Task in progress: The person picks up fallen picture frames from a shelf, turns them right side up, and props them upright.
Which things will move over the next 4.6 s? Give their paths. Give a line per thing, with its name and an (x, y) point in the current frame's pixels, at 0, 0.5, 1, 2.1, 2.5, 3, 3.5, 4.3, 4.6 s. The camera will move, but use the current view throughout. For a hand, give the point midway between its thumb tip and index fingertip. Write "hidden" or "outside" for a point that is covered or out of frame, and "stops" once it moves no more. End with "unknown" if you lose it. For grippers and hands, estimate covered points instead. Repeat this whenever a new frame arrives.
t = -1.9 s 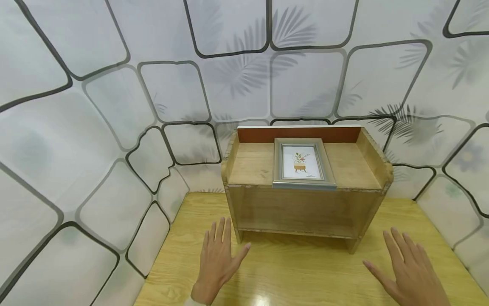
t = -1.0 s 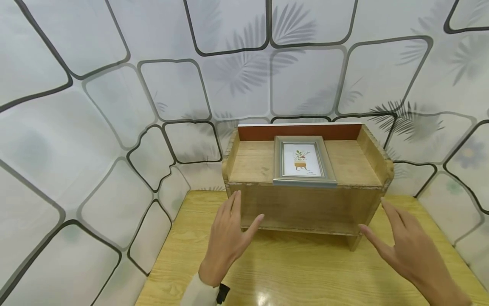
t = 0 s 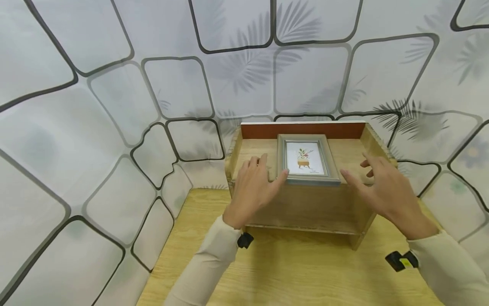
silver picture frame with plant print: (305, 158) (305, 158) (305, 158) (305, 157) (307, 152) (310, 144) (312, 135) (316, 126) (316, 125)
left hand: (276, 164) (284, 166) (287, 167) (287, 169) (288, 165) (291, 158) (291, 147) (287, 133) (287, 135)
right hand: (353, 162) (334, 153) (327, 161) (323, 167) (323, 161) (329, 154) (330, 141) (337, 134) (337, 134)

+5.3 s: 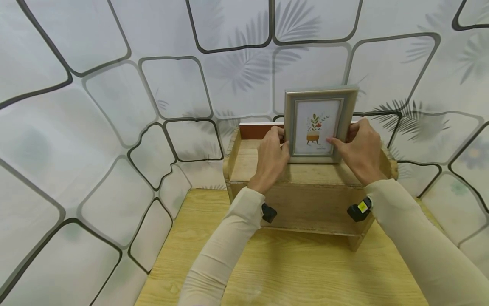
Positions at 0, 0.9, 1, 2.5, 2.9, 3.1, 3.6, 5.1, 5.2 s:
left hand: (287, 137) (286, 135) (287, 135) (290, 139) (292, 142) (293, 143) (298, 144) (309, 148) (309, 148)
right hand: (339, 135) (344, 103) (337, 99) (297, 101) (300, 101) (301, 101) (304, 102) (308, 104) (308, 105)

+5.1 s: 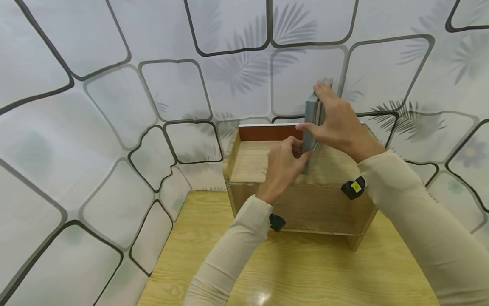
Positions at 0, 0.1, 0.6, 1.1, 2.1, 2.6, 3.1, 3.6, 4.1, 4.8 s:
silver picture frame with plant print: (315, 126) (315, 126) (317, 126) (320, 127) (321, 128) (318, 128) (313, 128) (310, 129) (307, 129) (304, 130)
left hand: (307, 149) (308, 149) (308, 153) (304, 158) (310, 158) (301, 159) (293, 157) (286, 156) (282, 155) (281, 157)
right hand: (306, 105) (306, 106) (310, 107) (313, 107) (316, 106) (310, 106) (303, 107) (297, 107) unknown

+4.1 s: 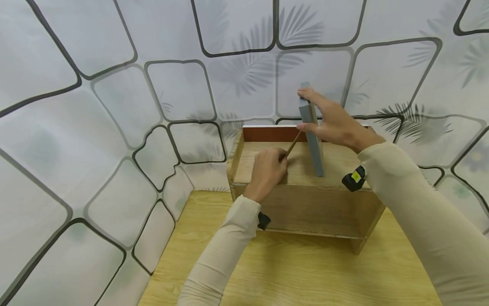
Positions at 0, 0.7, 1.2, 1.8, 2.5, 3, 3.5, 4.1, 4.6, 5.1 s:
left hand: (287, 156) (286, 158) (286, 159) (287, 152) (310, 150) (313, 150) (312, 150) (308, 149) (305, 148) (302, 148)

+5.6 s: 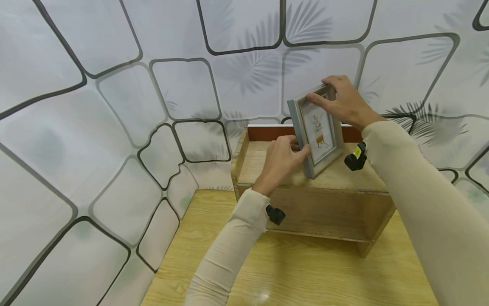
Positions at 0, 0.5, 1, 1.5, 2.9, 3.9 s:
left hand: (305, 146) (305, 143) (304, 139) (300, 134) (297, 131) (297, 130)
right hand: (315, 87) (321, 86) (329, 85) (338, 84) (344, 86) (344, 87)

